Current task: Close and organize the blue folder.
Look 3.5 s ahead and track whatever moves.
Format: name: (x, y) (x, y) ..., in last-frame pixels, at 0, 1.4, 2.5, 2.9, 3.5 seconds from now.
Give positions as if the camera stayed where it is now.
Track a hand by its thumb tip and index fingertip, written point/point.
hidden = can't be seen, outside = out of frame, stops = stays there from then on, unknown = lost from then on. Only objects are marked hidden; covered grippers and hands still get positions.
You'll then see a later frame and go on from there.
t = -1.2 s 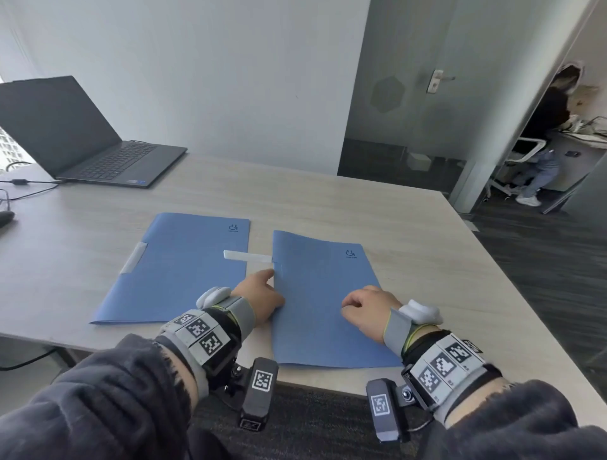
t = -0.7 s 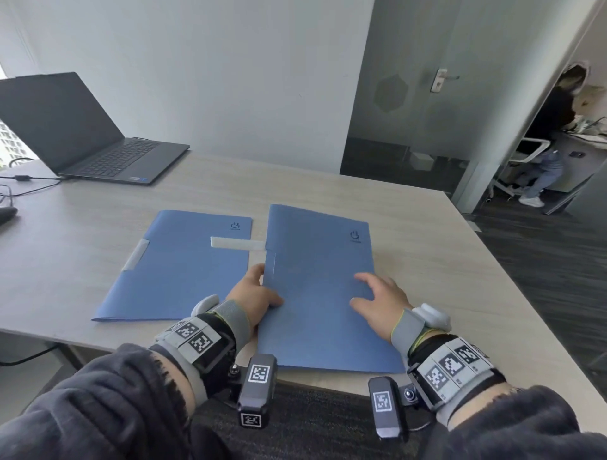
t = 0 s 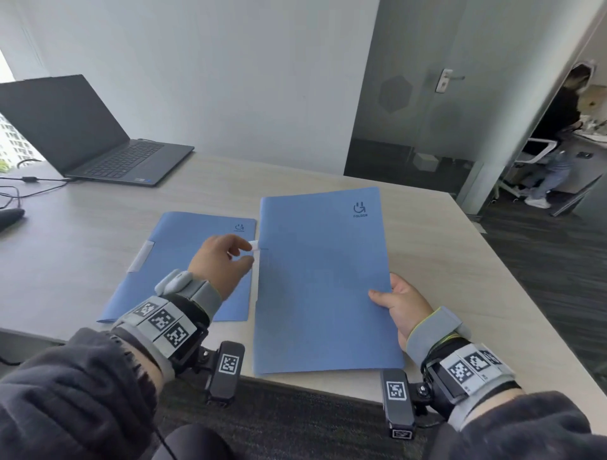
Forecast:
blue folder with white spine label: (324, 277) (292, 280) (248, 266) (342, 275) (353, 278)
left hand: (251, 254)/(250, 246) (250, 310)/(242, 273) (203, 294)/(197, 260) (308, 302)/(305, 272) (322, 300)/(315, 280)
right hand: (368, 295)/(362, 276) (337, 292)/(330, 276) (299, 290)/(295, 287) (395, 301)/(393, 304) (410, 307)/(405, 309)

